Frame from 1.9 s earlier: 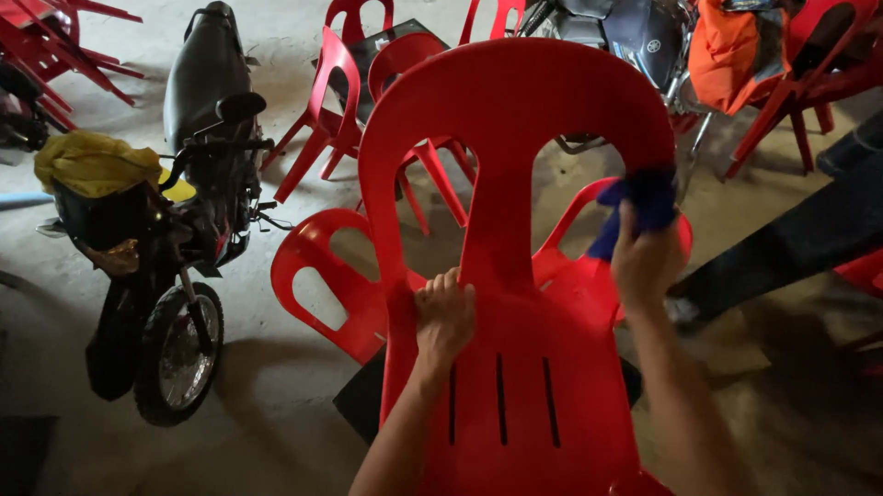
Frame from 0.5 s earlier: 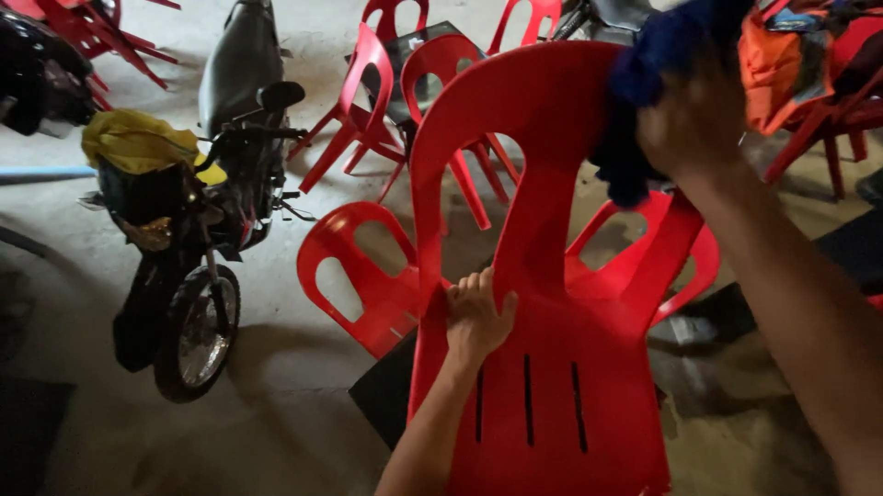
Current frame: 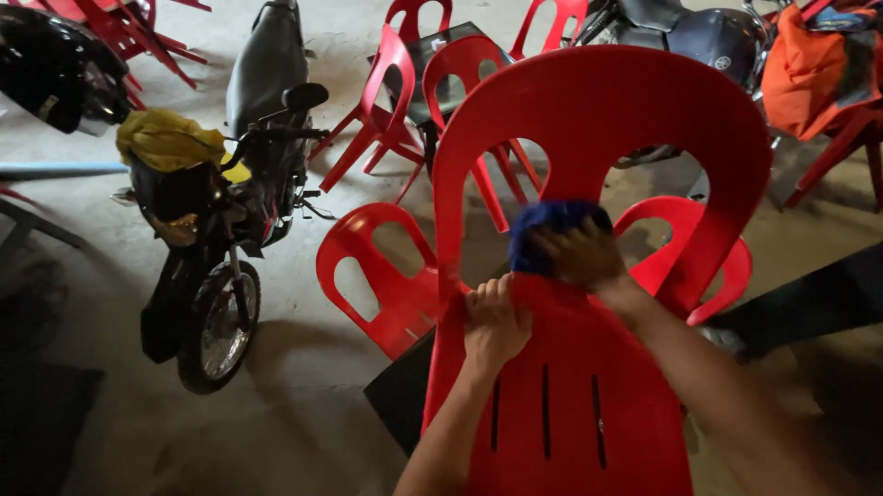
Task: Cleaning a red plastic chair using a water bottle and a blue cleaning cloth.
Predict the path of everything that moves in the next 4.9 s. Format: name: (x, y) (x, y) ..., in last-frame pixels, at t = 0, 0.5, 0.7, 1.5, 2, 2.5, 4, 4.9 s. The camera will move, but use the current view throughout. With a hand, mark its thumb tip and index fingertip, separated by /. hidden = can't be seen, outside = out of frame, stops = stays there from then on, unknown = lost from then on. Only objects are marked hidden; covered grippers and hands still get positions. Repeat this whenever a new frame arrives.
red plastic chair: (559, 306) (557, 295) (562, 300) (555, 300) (533, 301) stops
blue cleaning cloth: (552, 234) (465, 90) (437, 194) (434, 190) (497, 281) (503, 319) (459, 302) (597, 323)
left hand: (524, 308)/(508, 274) (519, 306)/(504, 270) (520, 309)/(504, 273) (525, 317)/(506, 283) (521, 377)/(524, 350) (465, 373)/(470, 365) (448, 370)/(459, 365) (483, 376)/(487, 371)
right hand: (555, 258)/(536, 232) (460, 113)/(463, 74) (443, 231)/(426, 202) (430, 240)/(439, 185) (520, 275)/(512, 256) (485, 364)/(484, 335) (448, 352)/(454, 337) (575, 370)/(593, 328)

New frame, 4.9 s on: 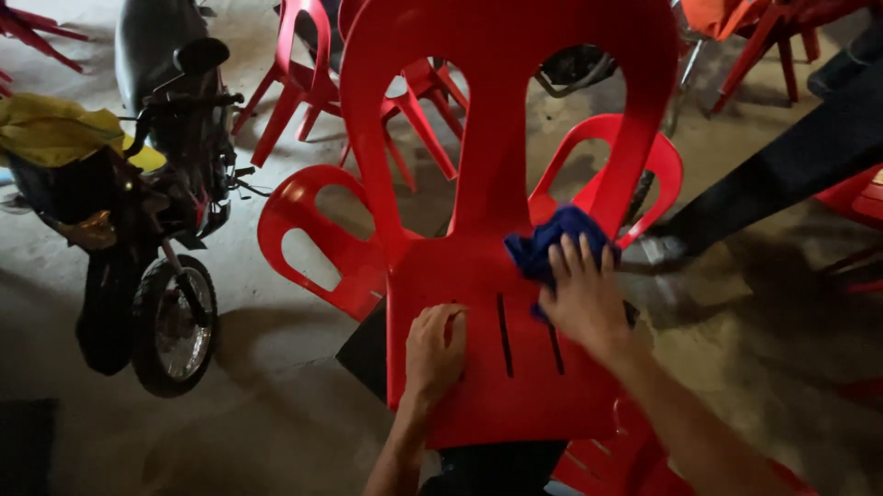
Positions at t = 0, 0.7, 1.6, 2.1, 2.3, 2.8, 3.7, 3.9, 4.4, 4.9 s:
blue cleaning cloth: (559, 245) (494, 304) (499, 244) (474, 244) (437, 269) (425, 272) (402, 295) (484, 358) (484, 242) (480, 334)
left hand: (460, 316)/(463, 310) (463, 318)/(465, 311) (445, 311)/(448, 305) (421, 314)/(426, 309) (411, 315)/(416, 307) (416, 320)/(417, 312) (480, 272)/(478, 261) (481, 281)/(480, 273) (459, 320)/(460, 313) (452, 364)/(461, 363)
right hand: (546, 294)/(556, 251) (509, 361)/(484, 323) (472, 283)/(477, 256) (456, 287)/(464, 253) (431, 328)/(423, 300) (422, 327)/(409, 296) (450, 370)/(434, 342) (460, 428)/(445, 393) (458, 293)/(461, 260) (500, 392)/(472, 353)

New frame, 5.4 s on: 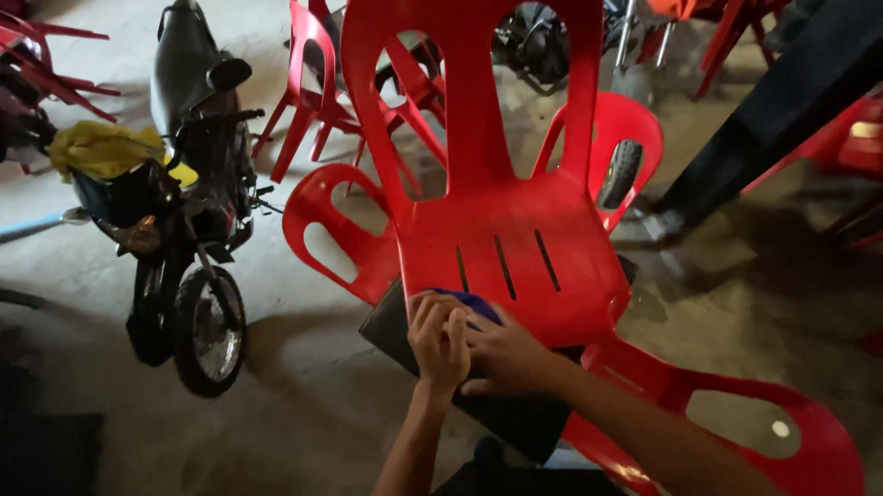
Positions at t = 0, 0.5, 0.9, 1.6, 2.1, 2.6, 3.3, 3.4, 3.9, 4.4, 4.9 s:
blue cleaning cloth: (466, 309) (592, 246) (579, 224) (570, 2) (513, 3) (504, 136) (422, 112) (456, 120) (482, 207) (535, 217) (487, 297)
left hand: (457, 307)/(461, 310) (524, 284)/(522, 278) (520, 267)/(507, 244) (517, 269)/(494, 249) (521, 266)/(499, 247) (517, 269)/(496, 249) (520, 279)/(500, 259) (519, 279)/(498, 260) (505, 271)/(496, 247) (460, 288)/(460, 288) (438, 294)/(439, 292)
right hand: (471, 395)/(449, 352) (568, 271)/(578, 239) (556, 255)/(553, 224) (563, 14)/outside outside (477, 152)/(493, 143) (402, 123)/(419, 117) (436, 127)/(443, 127) (479, 236)/(478, 211) (522, 231)/(530, 203) (474, 343)/(474, 314)

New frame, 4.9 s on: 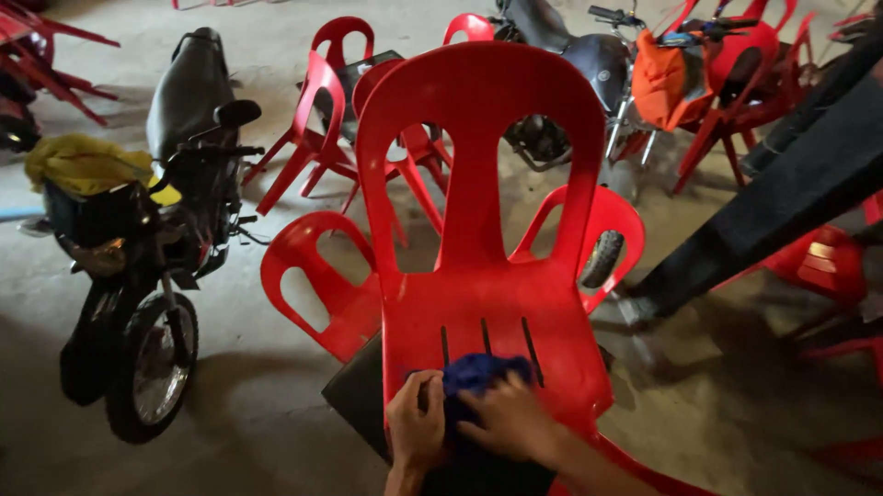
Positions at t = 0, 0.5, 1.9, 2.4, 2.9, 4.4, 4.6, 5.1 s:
red plastic chair: (476, 273) (476, 273) (477, 281) (452, 293) (452, 293) (475, 292) (489, 283) (502, 315)
blue cleaning cloth: (483, 379) (461, 364) (633, 364) hidden hidden hidden (589, 420) (589, 420)
clear plastic water bottle: hidden hidden hidden (656, 452) outside outside stops
left hand: (436, 376)/(436, 373) (441, 388)/(443, 382) outside/(515, 481) (634, 495)/(624, 450) outside (421, 451)/(389, 420) (402, 374)/(380, 349) (423, 272)/(408, 269)
right hand: (465, 429)/(467, 395) (445, 408)/(449, 388) (600, 373)/(599, 346) (642, 454)/(655, 445) outside (582, 459)/(599, 402) (597, 390)/(610, 356) (547, 373)/(552, 362)

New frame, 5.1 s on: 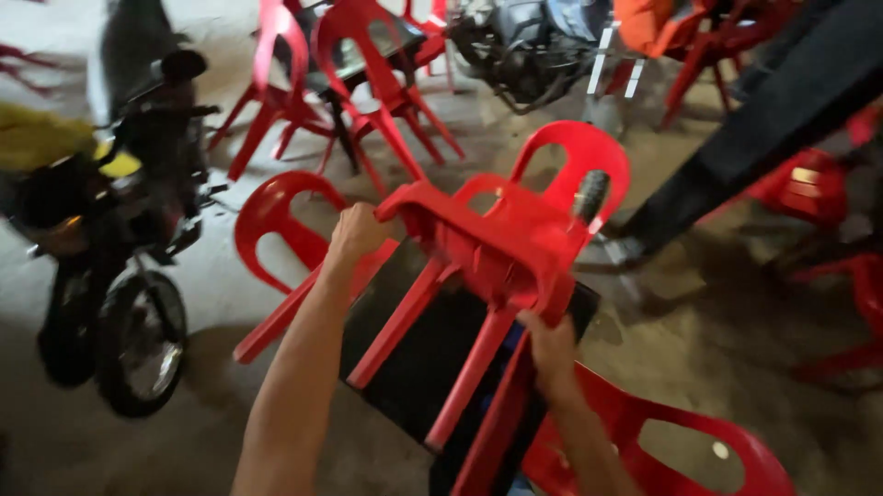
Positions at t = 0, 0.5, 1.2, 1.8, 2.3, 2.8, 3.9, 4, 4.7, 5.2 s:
red plastic chair: (483, 262) (484, 285) (493, 284) (485, 286) (477, 252) stops
blue cleaning cloth: (513, 339) (548, 401) (479, 235) (569, 282) (545, 369) (548, 463) (514, 468) (490, 467) (412, 479) outside
clear plastic water bottle: (605, 443) (605, 443) (605, 443) (605, 443) (599, 440) (596, 438) (557, 483) outside (459, 482) (463, 452)
left hand: (395, 222)/(380, 221) (475, 239)/(458, 207) (548, 385)/(517, 353) (560, 368)/(540, 349) (592, 445)/(594, 395) (572, 465)/(535, 447) (535, 494)/(522, 431) (528, 486)/(486, 435) (457, 487)/(416, 449) outside/(407, 483)
right hand: (525, 313)/(531, 302) (555, 387)/(553, 360) (434, 229)/(431, 183) (550, 302)/(560, 266) (592, 423)/(579, 424) (586, 453)/(591, 414) (557, 475)/(543, 434) (529, 480)/(519, 441) outside/(468, 431) (484, 464)/(506, 407)

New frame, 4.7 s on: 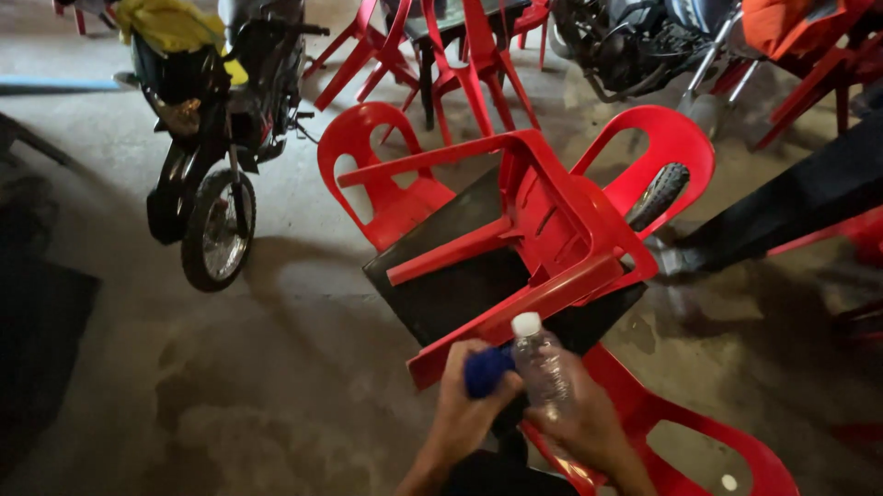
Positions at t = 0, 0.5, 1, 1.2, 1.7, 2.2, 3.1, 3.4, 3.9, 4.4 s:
red plastic chair: (545, 227) (545, 227) (545, 227) (545, 227) (545, 227) (545, 227) (545, 227) (545, 227) (533, 202) (549, 203)
blue cleaning cloth: (487, 371) (465, 411) (467, 431) (464, 434) (462, 410) (452, 410) (454, 398) (442, 376) (408, 294) (412, 253)
clear plastic water bottle: (542, 369) (541, 356) (455, 393) (457, 415) (476, 421) (473, 397) (441, 353) (485, 327) (501, 296) (455, 259)
left hand: (524, 390)/(491, 352) (468, 428)/(462, 394) (449, 421)/(466, 384) (441, 401)/(466, 391) (424, 415)/(465, 392) (418, 408)/(470, 373) (442, 394)/(469, 378) (449, 389)/(439, 361) (439, 288)/(424, 273) (409, 267)/(402, 255)
right hand: (525, 414)/(535, 354) (542, 387)/(567, 349) (476, 424)/(487, 376) (476, 423)/(474, 389) (490, 406)/(470, 412) (503, 411)/(485, 380) (490, 364)/(461, 328) (521, 342)/(496, 305) (522, 312)/(498, 274) (471, 277)/(460, 243)

